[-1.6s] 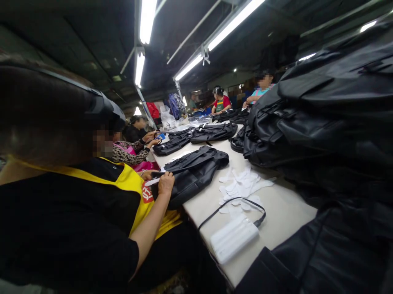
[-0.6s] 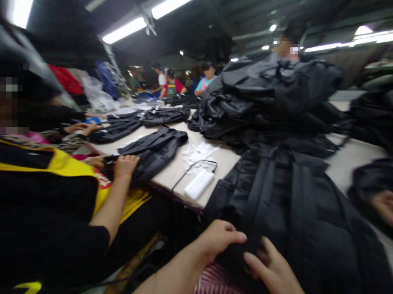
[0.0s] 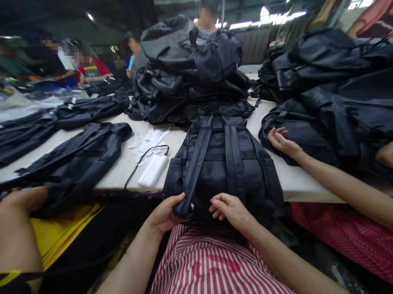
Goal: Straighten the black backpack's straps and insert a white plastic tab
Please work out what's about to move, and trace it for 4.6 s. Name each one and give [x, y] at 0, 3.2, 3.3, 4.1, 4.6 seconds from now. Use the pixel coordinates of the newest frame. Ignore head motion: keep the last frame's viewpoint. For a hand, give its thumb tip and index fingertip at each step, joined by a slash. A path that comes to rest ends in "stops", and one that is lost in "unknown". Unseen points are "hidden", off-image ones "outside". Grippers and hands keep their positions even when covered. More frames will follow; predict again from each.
black backpack: [220, 170] [220, 171] [216, 161] [219, 137] [220, 139]
right hand: [212, 200]/[210, 205] [240, 112]/[247, 110] [248, 90]/[259, 87] [208, 147]/[207, 143] [203, 155]/[203, 159]

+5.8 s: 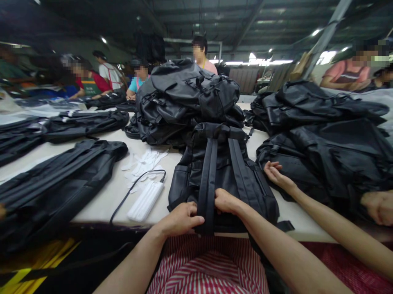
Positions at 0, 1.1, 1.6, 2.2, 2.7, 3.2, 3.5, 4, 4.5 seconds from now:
left hand: [203, 219]/[204, 225] [208, 202]/[209, 204] [207, 201]/[204, 202] [210, 203]/[209, 203] [211, 203]/[209, 207] [209, 205]/[209, 206] [209, 204]/[210, 201] [207, 204]/[204, 201] [206, 206]/[201, 210]
right hand: [213, 204]/[211, 208] [209, 194]/[210, 199] [211, 192]/[212, 195] [213, 188]/[212, 191] [213, 195]/[209, 194] [213, 192]/[211, 190] [213, 187]/[212, 188] [215, 182]/[214, 182] [213, 180]/[212, 182]

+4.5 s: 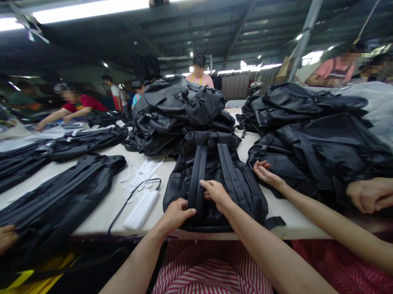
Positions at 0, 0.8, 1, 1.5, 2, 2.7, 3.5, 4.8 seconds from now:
black backpack: [213, 180] [211, 198] [210, 197] [213, 197] [211, 197] [216, 195] [221, 196] [217, 196]
left hand: [195, 209]/[191, 214] [182, 163]/[174, 163] [182, 156]/[173, 157] [186, 154]/[181, 160] [186, 160]/[178, 159] [196, 207]/[197, 210] [203, 215]/[202, 213] [201, 212]/[204, 217]
right hand: [201, 183]/[201, 186] [197, 193]/[198, 194] [197, 194]/[200, 193] [195, 191]/[200, 196] [195, 197]/[200, 202] [197, 198]/[200, 203] [200, 203]/[203, 208] [199, 203]/[202, 207]

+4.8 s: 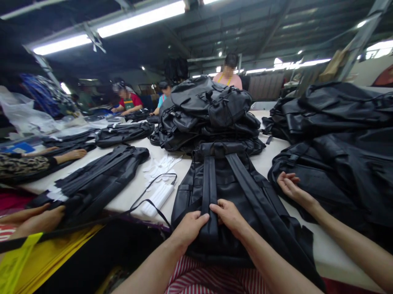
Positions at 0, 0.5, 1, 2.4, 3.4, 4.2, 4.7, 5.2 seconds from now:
black backpack: [230, 203] [226, 199] stops
left hand: [211, 215]/[213, 220] [211, 215]/[203, 221] [213, 216]/[212, 220] [198, 212]/[201, 215] [197, 213]/[200, 215] [203, 215]/[199, 222] [209, 216]/[205, 222] [206, 212]/[207, 221]
right hand: [211, 205]/[213, 210] [212, 204]/[217, 209] [278, 219]/[281, 226] [241, 217]/[233, 209] [226, 214]/[219, 213] [221, 229]/[216, 220] [219, 237]/[207, 226] [216, 237]/[209, 231]

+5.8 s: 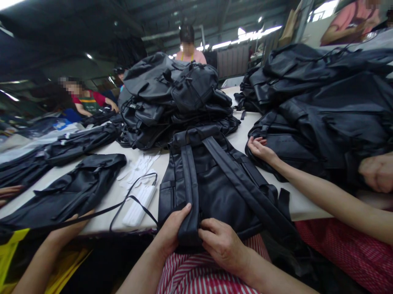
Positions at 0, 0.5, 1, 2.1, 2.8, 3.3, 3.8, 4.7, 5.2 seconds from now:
left hand: [191, 205]/[196, 217] [196, 207]/[200, 219] [196, 225]/[199, 229] [183, 225]/[179, 234] [186, 224]/[187, 229] [193, 225]/[194, 225] [180, 225]/[178, 228] [169, 225]/[168, 233] [188, 225]/[189, 231]
right hand: [206, 238]/[196, 237] [199, 233]/[204, 205] [199, 232]/[202, 209] [211, 225]/[205, 217] [192, 197]/[189, 190] [191, 200]/[189, 191] [184, 201]/[183, 190] [191, 210]/[185, 210] [212, 181]/[212, 177]

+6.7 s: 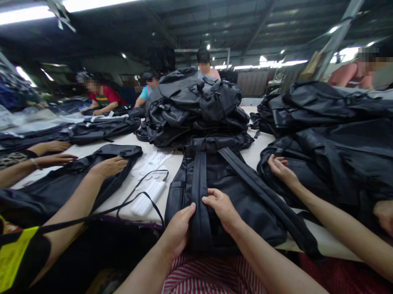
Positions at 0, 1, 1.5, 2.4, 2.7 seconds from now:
black backpack: [218, 196] [211, 188] [200, 179] [171, 154] [171, 154]
left hand: [198, 204]/[205, 204] [197, 202]/[201, 207] [200, 203]/[203, 209] [52, 124]/[59, 130] [70, 126]/[77, 128]
right hand: [203, 198]/[203, 193] [203, 193]/[205, 188] [199, 174]/[204, 170] [147, 163]/[148, 158] [152, 161]/[152, 163]

